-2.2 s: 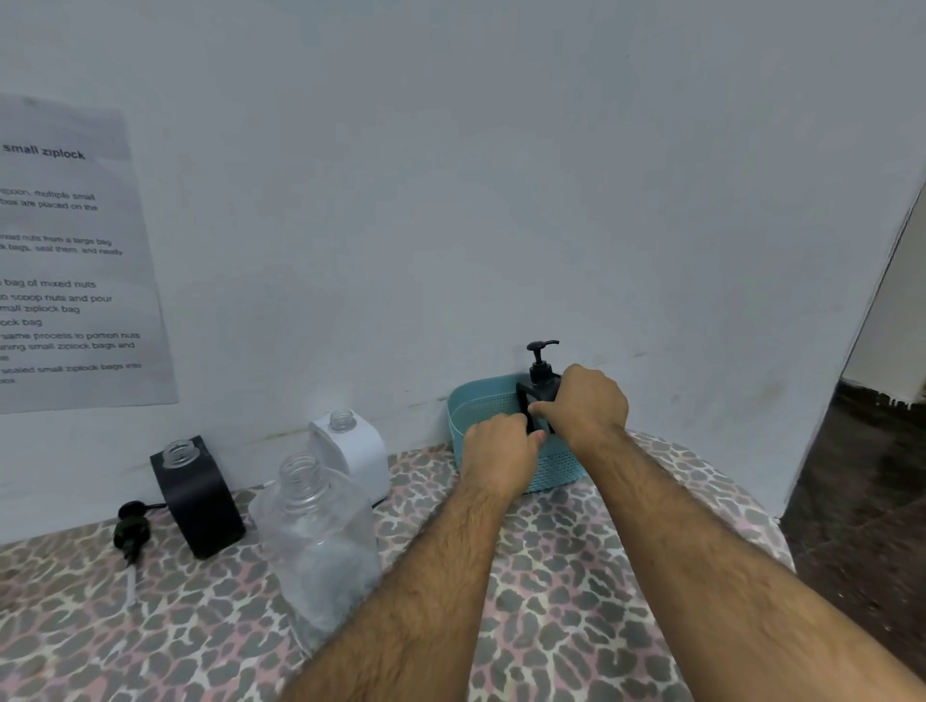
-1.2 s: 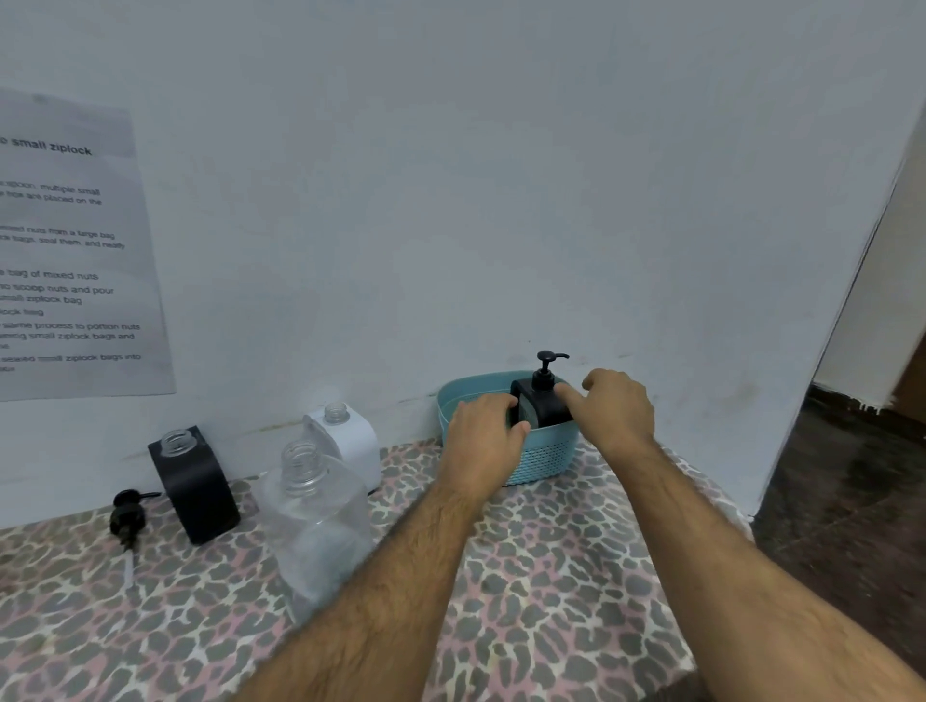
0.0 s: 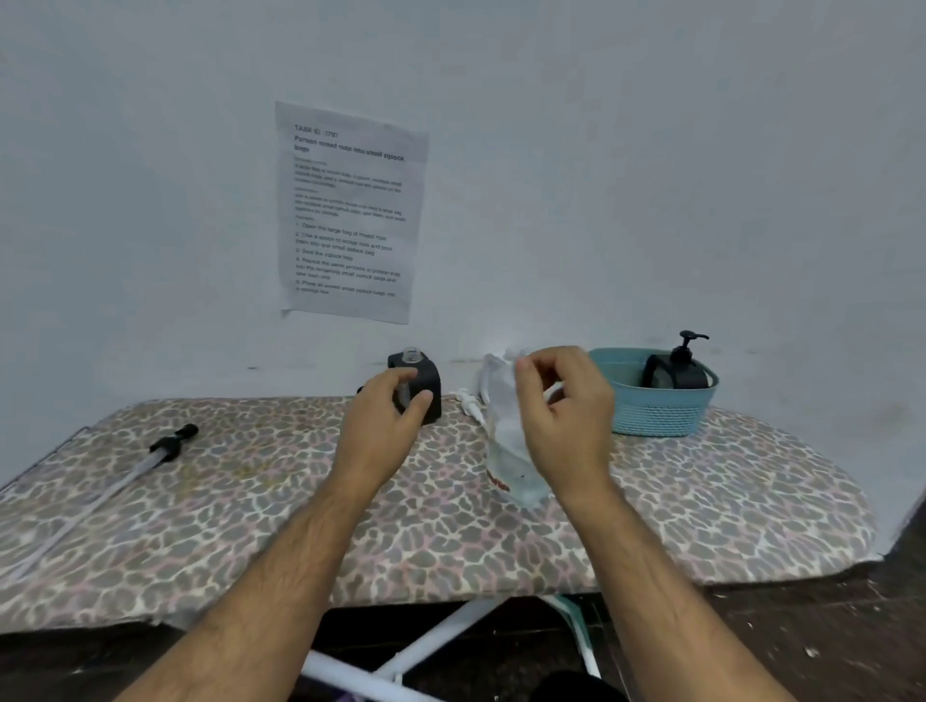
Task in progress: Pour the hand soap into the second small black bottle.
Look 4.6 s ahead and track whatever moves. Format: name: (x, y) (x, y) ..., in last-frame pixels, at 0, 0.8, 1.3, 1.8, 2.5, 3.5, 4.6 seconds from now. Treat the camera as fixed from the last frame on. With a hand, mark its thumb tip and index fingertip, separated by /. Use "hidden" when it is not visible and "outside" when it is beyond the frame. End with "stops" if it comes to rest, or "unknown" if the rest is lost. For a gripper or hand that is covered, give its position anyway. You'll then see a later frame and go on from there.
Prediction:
small black bottle without pump: (417, 385) (412, 385) (406, 394) (381, 465) (389, 467) stops
large clear hand soap bottle: (514, 439) (514, 439) (514, 439) (514, 439) (514, 439) (513, 427) (487, 445)
left hand: (425, 388)/(412, 369) (357, 415)/(346, 399) (339, 421)/(330, 404) (365, 464)/(348, 424) (378, 471)/(354, 443) (384, 476)/(363, 451) (396, 489)/(375, 453)
right hand: (522, 359)/(523, 373) (399, 394)/(435, 375) (405, 406)/(422, 387) (402, 466)/(399, 432) (469, 436)/(475, 434) (489, 430)/(531, 395) (474, 466)/(477, 397)

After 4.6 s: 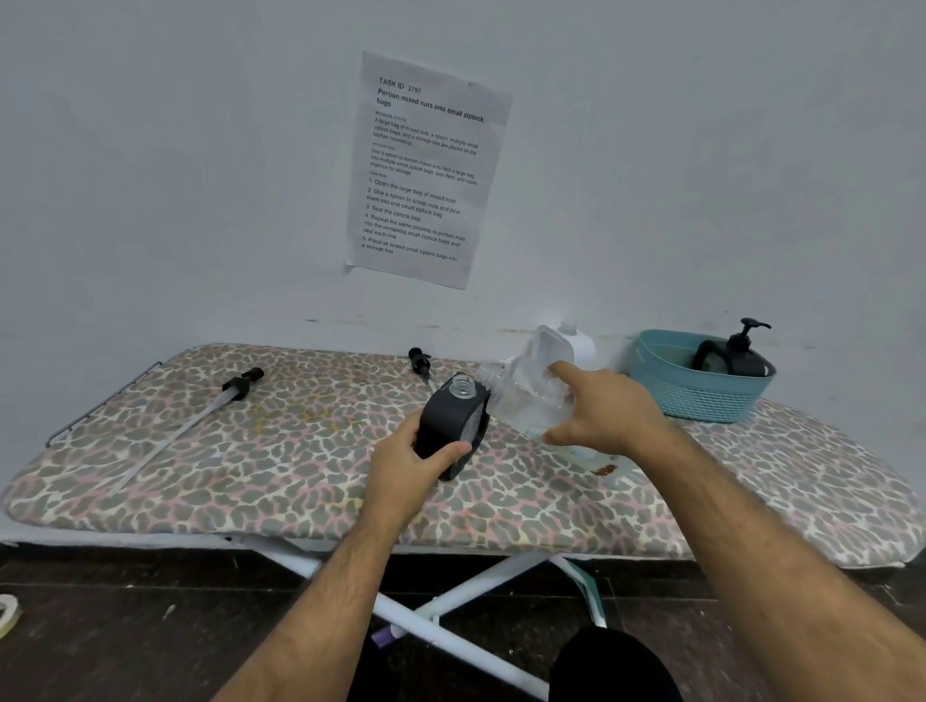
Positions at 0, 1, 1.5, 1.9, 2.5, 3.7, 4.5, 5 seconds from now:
large clear hand soap bottle: (554, 410) (557, 398) (557, 392) stops
right hand: (540, 428)/(545, 363) (540, 415)/(535, 349) (542, 409)/(531, 342) stops

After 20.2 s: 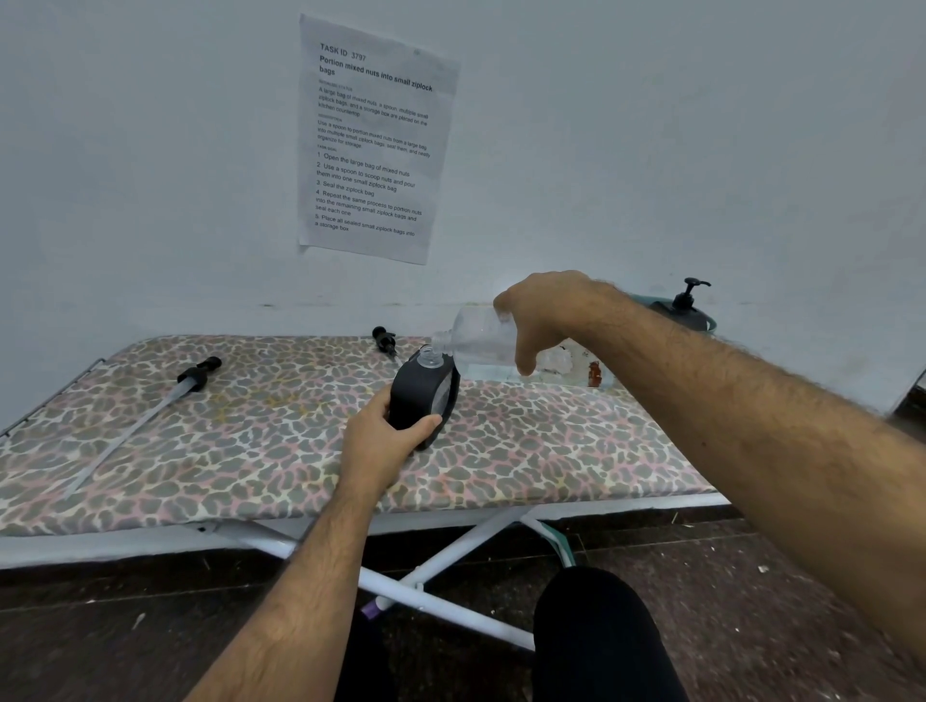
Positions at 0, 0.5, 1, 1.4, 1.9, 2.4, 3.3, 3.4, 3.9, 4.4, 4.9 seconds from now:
large clear hand soap bottle: (522, 343) (523, 343) (523, 341) (523, 341) (523, 341) (523, 348) (532, 367) (536, 364) (587, 356) (603, 366) (605, 365)
right hand: (521, 370)/(505, 316) (521, 369)/(503, 314) (521, 367)/(502, 311) (520, 368)/(503, 314) (520, 367)/(502, 312) (519, 373)/(505, 317) (509, 382)/(532, 339) (515, 375)/(544, 338) (561, 359)/(600, 335) (576, 367)/(620, 349) (591, 363)/(645, 351)

